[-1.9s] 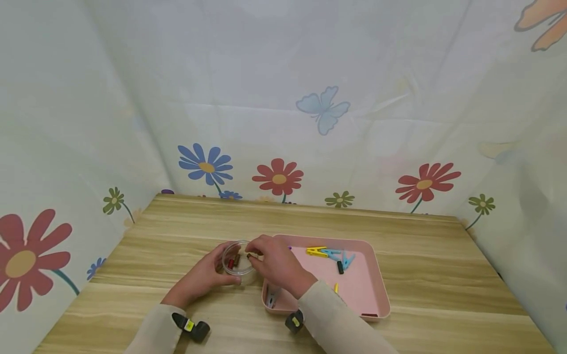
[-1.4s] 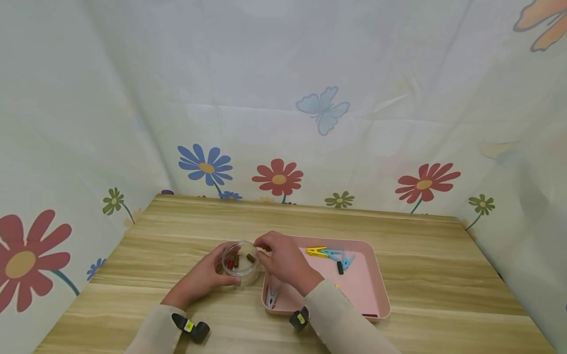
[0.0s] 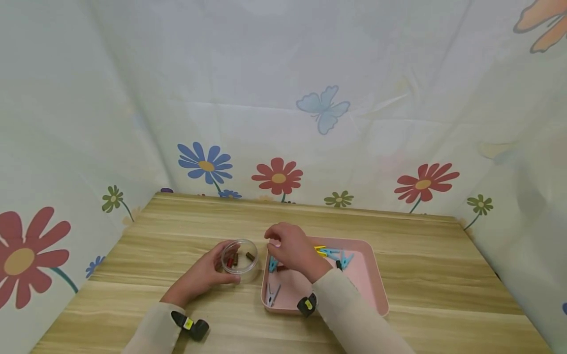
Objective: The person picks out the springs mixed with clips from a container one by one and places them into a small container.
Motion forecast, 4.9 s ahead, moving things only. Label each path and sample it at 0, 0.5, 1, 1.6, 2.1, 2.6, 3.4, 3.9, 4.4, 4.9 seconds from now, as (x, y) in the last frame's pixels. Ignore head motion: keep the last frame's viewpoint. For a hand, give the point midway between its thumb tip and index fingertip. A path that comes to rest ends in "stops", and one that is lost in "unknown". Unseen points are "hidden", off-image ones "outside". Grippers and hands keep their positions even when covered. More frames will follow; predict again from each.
short red spring: (282, 268) (282, 268) (282, 268) (282, 268) (282, 268) (282, 268) (281, 266) (281, 265) (281, 258) (281, 254)
right hand: (261, 240) (264, 243) (266, 248) (270, 252) (270, 258) (271, 263) (272, 268) (274, 267) (275, 262) (274, 258)

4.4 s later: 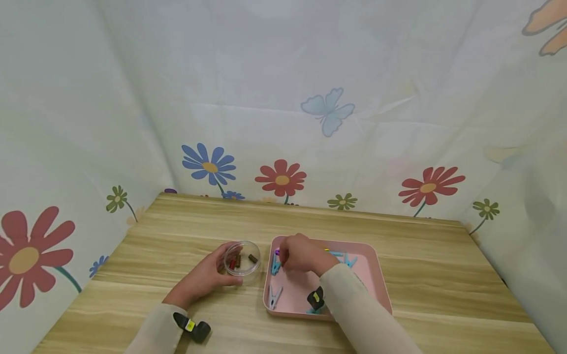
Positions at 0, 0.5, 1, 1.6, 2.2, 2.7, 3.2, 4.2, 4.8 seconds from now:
short red spring: (283, 261) (284, 256) (282, 254) (280, 254) (278, 252) (274, 251) (270, 251) (260, 252) (255, 254)
right hand: (278, 264) (277, 260) (275, 257) (272, 256) (269, 253) (266, 252) (261, 252) (251, 253) (246, 255)

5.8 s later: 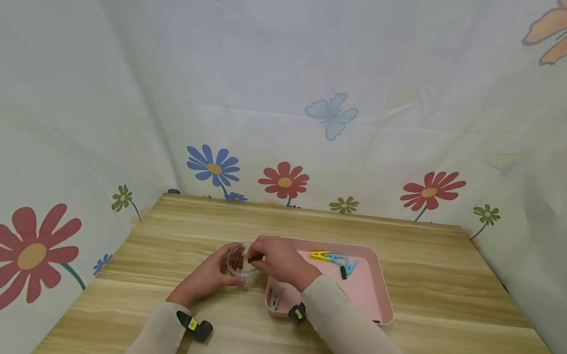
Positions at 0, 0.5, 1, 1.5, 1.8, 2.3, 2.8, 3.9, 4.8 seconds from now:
short red spring: (254, 259) (254, 258) (246, 267) stops
right hand: (245, 260) (245, 260) (245, 260) (247, 261) (253, 258) (264, 256) (269, 255) (288, 243) (308, 238)

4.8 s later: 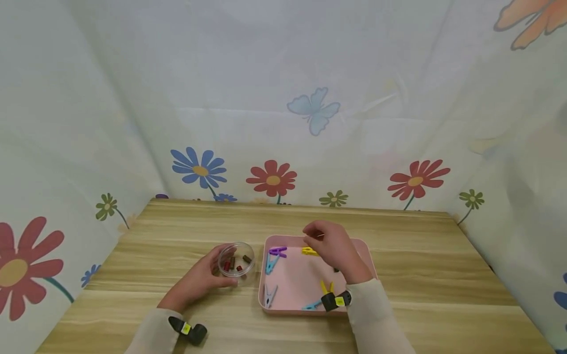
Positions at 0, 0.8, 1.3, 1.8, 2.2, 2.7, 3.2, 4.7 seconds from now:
dark green spring: (336, 269) (336, 269) (336, 269) (336, 269) (336, 269) (336, 269) (336, 267) (329, 257)
right hand: (297, 235) (305, 236) (312, 242) (317, 247) (320, 251) (322, 255) stops

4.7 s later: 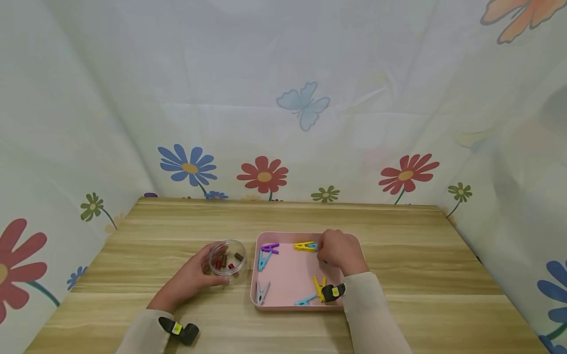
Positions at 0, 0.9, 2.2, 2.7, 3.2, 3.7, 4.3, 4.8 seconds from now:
dark green spring: (321, 253) (306, 244) (280, 242) (271, 242) (264, 242) (257, 243) (246, 247) (241, 250)
right hand: (314, 255) (296, 244) (268, 242) (260, 242) (253, 243) (246, 244) (235, 247) (229, 251)

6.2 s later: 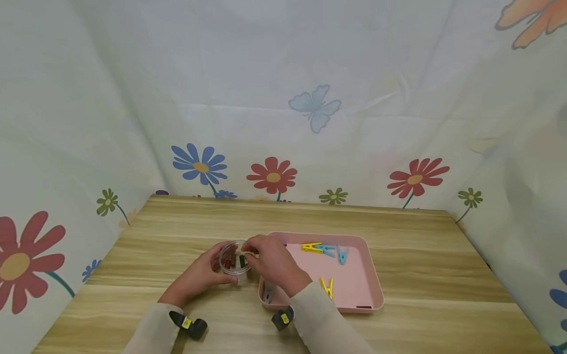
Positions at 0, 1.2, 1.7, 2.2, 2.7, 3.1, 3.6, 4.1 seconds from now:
right hand: (239, 252) (248, 256) (256, 256) (262, 258) (269, 258) (277, 258) (286, 261) (293, 262)

